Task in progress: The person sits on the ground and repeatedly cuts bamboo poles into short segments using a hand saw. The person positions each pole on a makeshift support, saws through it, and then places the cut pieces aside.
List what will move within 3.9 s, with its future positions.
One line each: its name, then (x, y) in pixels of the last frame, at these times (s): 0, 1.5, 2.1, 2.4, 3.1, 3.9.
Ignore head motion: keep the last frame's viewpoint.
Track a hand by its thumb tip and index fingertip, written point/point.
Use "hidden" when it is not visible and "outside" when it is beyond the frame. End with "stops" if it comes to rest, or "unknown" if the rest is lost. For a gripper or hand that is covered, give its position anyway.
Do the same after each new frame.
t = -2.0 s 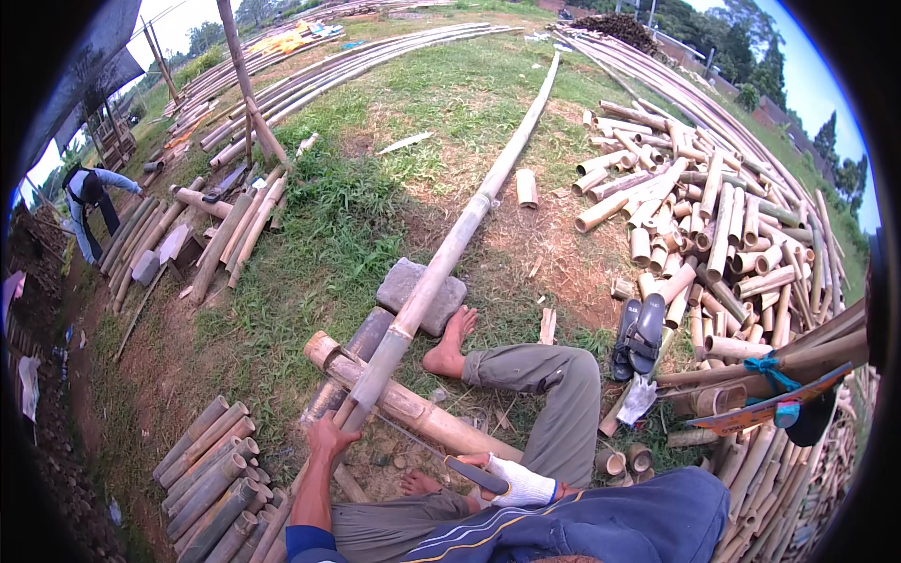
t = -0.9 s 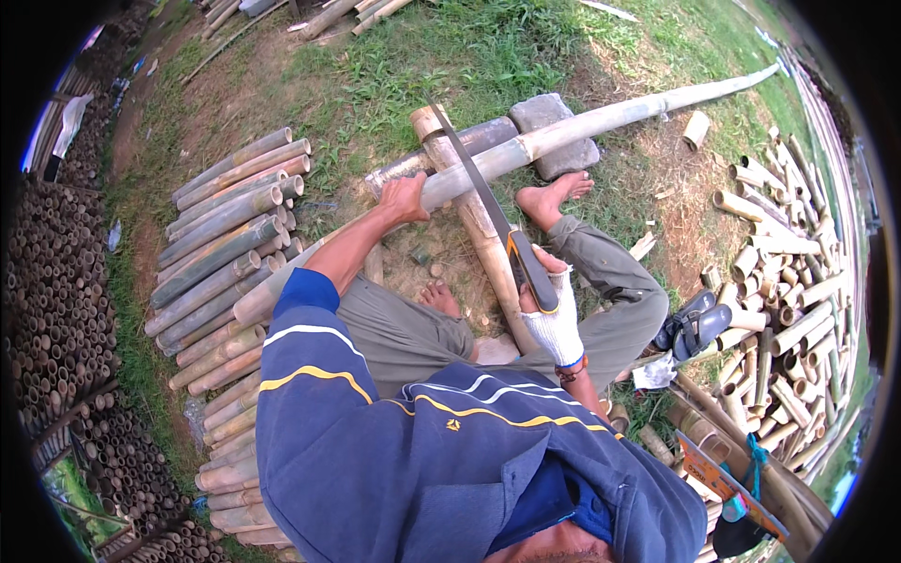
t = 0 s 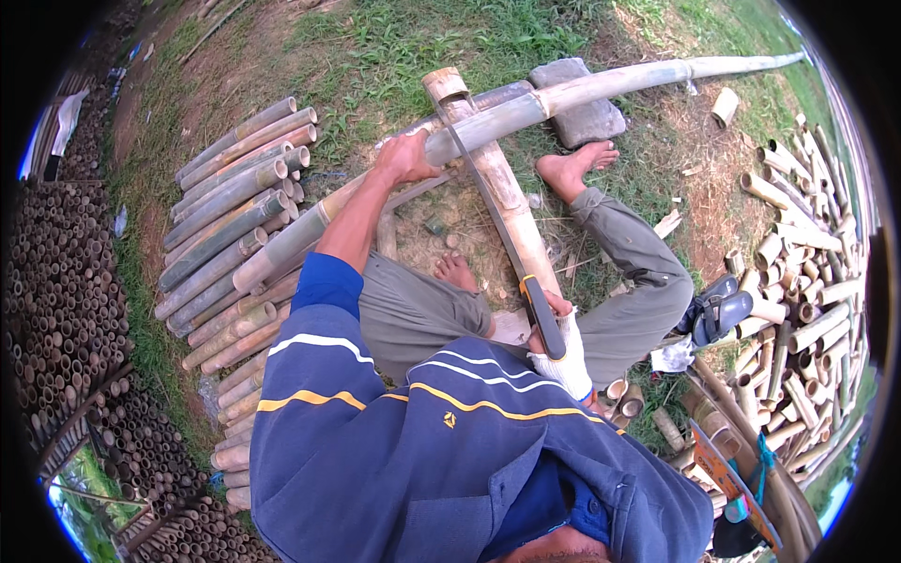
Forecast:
hand saw with black and orange handle: (510, 251) (504, 230) (513, 263) (461, 147) (449, 115) (492, 218)
long bamboo pole: (528, 110) (537, 108) (566, 98) (573, 87) (532, 100) (531, 105)
right hand: (532, 324)/(540, 287) (522, 296)/(529, 258) (522, 331)/(538, 292) (471, 211)/(486, 172) (472, 182)/(479, 149) (509, 285)/(515, 246)

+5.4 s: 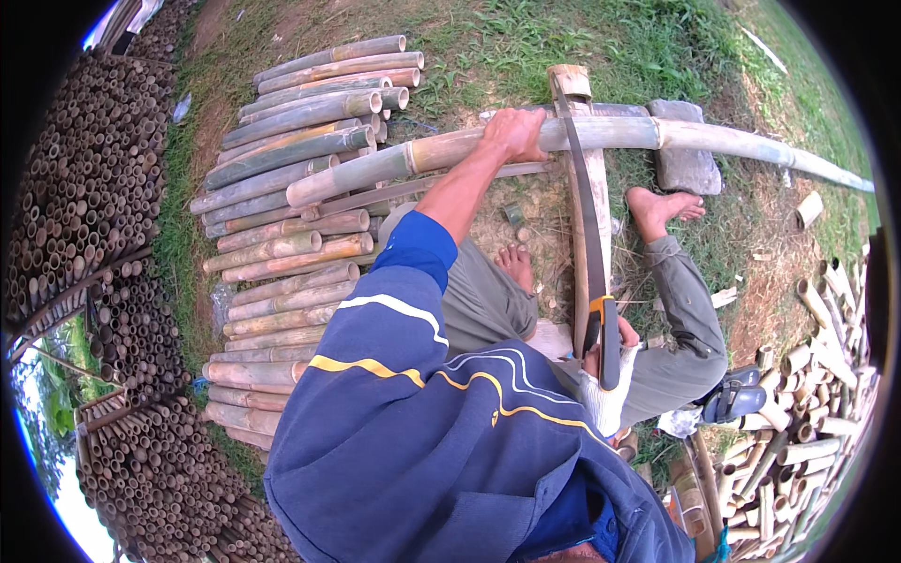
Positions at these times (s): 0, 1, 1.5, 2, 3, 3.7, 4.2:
hand saw with black and orange handle: (594, 260) (576, 124) (586, 125) (589, 239) (586, 210) (584, 242) (577, 171)
long bamboo pole: (626, 132) (641, 130) (657, 134) (645, 131) stops
left hand: (545, 159)/(532, 126) (549, 151)/(540, 116) (550, 154)/(548, 112) (540, 156)/(536, 115) (538, 152)/(536, 112) stops
right hand: (595, 330)/(610, 306) (584, 203)/(601, 171) (584, 194)/(602, 163) (586, 313)/(608, 279) (585, 282)/(606, 248) (584, 312)/(608, 279) (575, 234)/(597, 203)

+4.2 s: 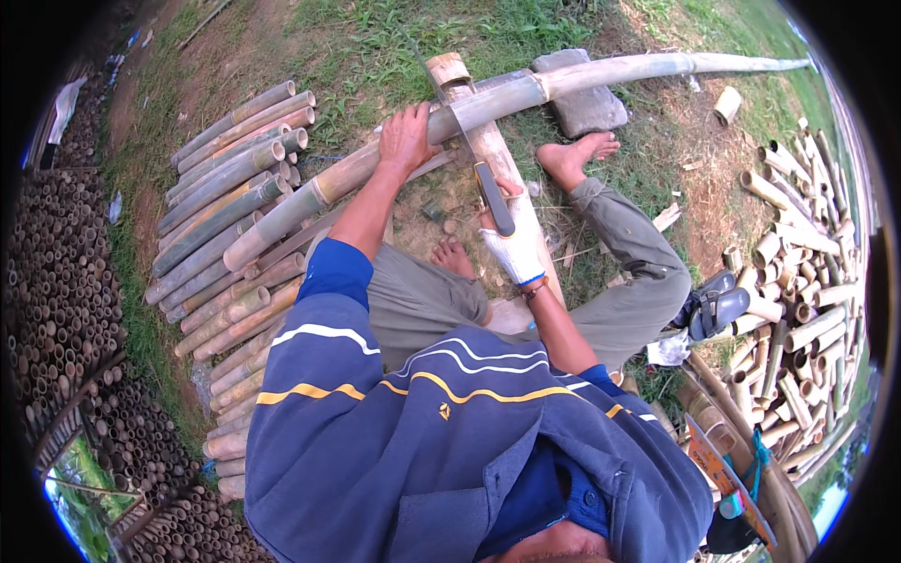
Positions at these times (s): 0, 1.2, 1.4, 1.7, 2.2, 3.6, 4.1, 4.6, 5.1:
hand saw with black and orange handle: (470, 152) (466, 106) (509, 229) (476, 153) (466, 142) (463, 120) (514, 235) (465, 128) (454, 91)
long bamboo pole: (532, 90) (549, 87) (537, 87) (553, 91) (585, 78) (528, 91) (531, 95) (527, 90) (537, 91)
left hand: (439, 145)/(426, 108) (440, 151)/(427, 121) (436, 151)/(422, 119) (442, 152)/(428, 120) (428, 150)/(418, 115) (428, 149)/(413, 124) (424, 152)/(414, 131) (427, 147)/(413, 121) (432, 145)/(418, 121)
right hand: (488, 211)/(498, 175) (472, 158)/(481, 121) (528, 303)/(538, 262) (487, 228)/(499, 183) (475, 209)/(490, 169) (491, 183)/(496, 144) (534, 311)/(545, 269) (493, 190)/(498, 155) (468, 136)/(478, 108)

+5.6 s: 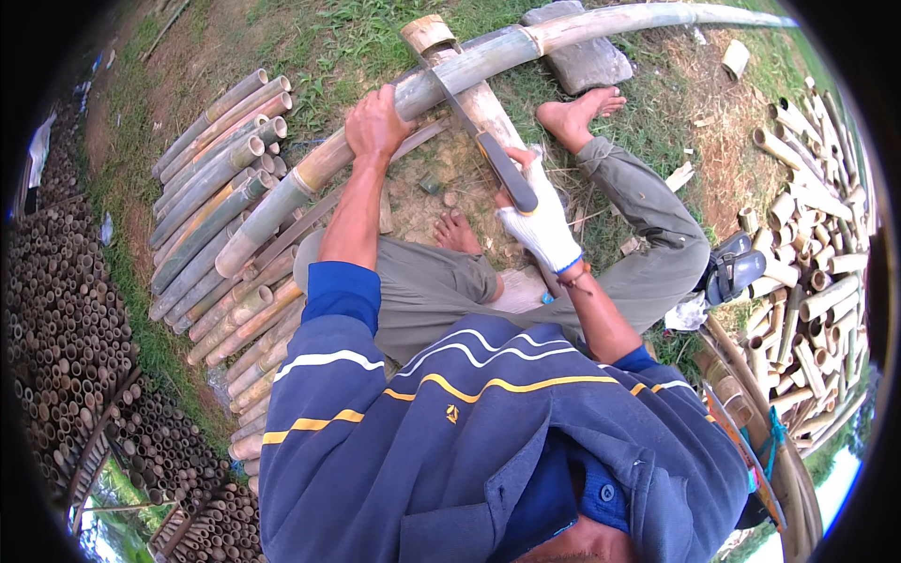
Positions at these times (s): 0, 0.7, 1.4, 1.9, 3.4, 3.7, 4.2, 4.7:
hand saw with black and orange handle: (472, 129) (464, 111) (446, 71) (484, 154) (429, 74) (509, 220) (482, 164) (453, 114)
long bamboo pole: (524, 42) (520, 47) (528, 48) (505, 53) (512, 48) (494, 51) (509, 47) (510, 46)
right hand: (503, 198)/(505, 155) (489, 186)/(492, 144) (447, 131)/(462, 97) (508, 230)/(515, 185) (450, 139)/(458, 100) (536, 292)/(545, 250) (503, 247)/(508, 199) (469, 184)/(478, 141)

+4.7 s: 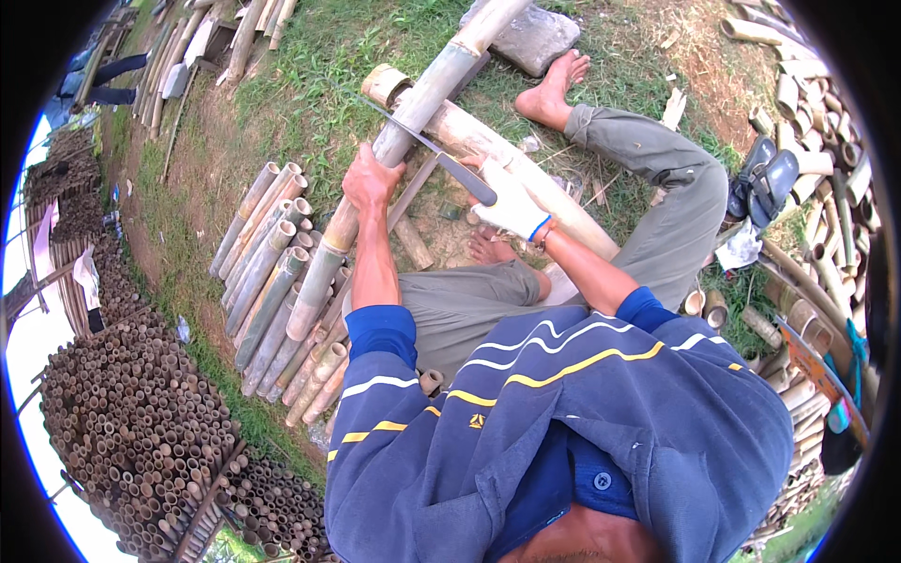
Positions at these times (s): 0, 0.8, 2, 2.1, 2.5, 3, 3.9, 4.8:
hand saw with black and orange handle: (434, 149) (453, 167) (421, 141) (473, 181) (424, 135) (459, 183) (488, 186) (471, 176)
long bamboo pole: (450, 68) (448, 74) (452, 70) (448, 71) (454, 65) (499, 25) stops
short grey-green bamboo segment: hidden hidden hidden hidden hidden (334, 246) (294, 500) (412, 551)
left hand: (406, 167)/(374, 158) (406, 166)/(375, 157) (412, 167)/(382, 155) (407, 170)/(377, 159) (406, 167)/(377, 154) (383, 178)/(349, 158) (270, 370)/(218, 376) (439, 515)/(416, 523)
right hand: (474, 204)/(465, 163) (498, 223)/(492, 182) (464, 189)/(459, 154) (519, 243)/(510, 200) (466, 183)/(461, 149) (516, 256)/(503, 214) (530, 233)/(512, 195) (532, 229)/(502, 190)

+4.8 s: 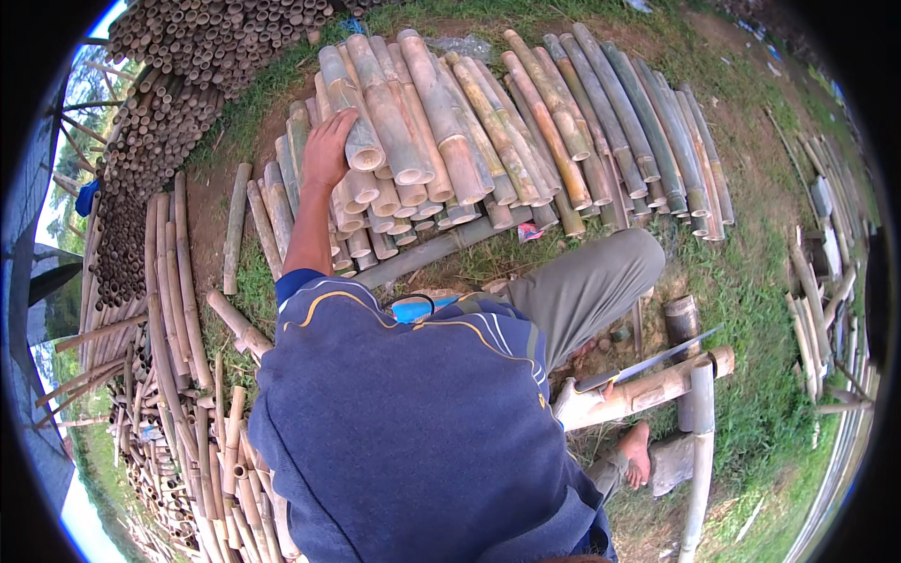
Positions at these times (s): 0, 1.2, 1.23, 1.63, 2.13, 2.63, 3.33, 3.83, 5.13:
hand saw with black and orange handle: (636, 367) (630, 529) (620, 541) outside (596, 558) outside (553, 562) (559, 559) (669, 445)
long bamboo pole: (701, 457) (701, 477) (701, 480) (697, 494) (691, 429) (685, 406) (681, 392) (681, 411) (678, 443)
short grey-green bamboo segment: (346, 107) (465, 112) stops
thin bamboo measuring stick: (632, 281) (632, 281) (632, 281) (632, 281) (632, 281) (632, 281) (609, 227) (672, 285) (673, 287)
left hand: (346, 144)/(353, 113) (678, 371)/(708, 367) (676, 379)/(709, 376) (675, 370)/(701, 368) (628, 219)/(661, 217) (657, 295)/(681, 289) (602, 287)/(609, 275) (673, 321)/(686, 299) (662, 357)/(684, 347)
right hand: (571, 382)/(612, 380) (576, 551)/outside (568, 558)/outside outside outside outside outside outside (621, 461)/(655, 469)

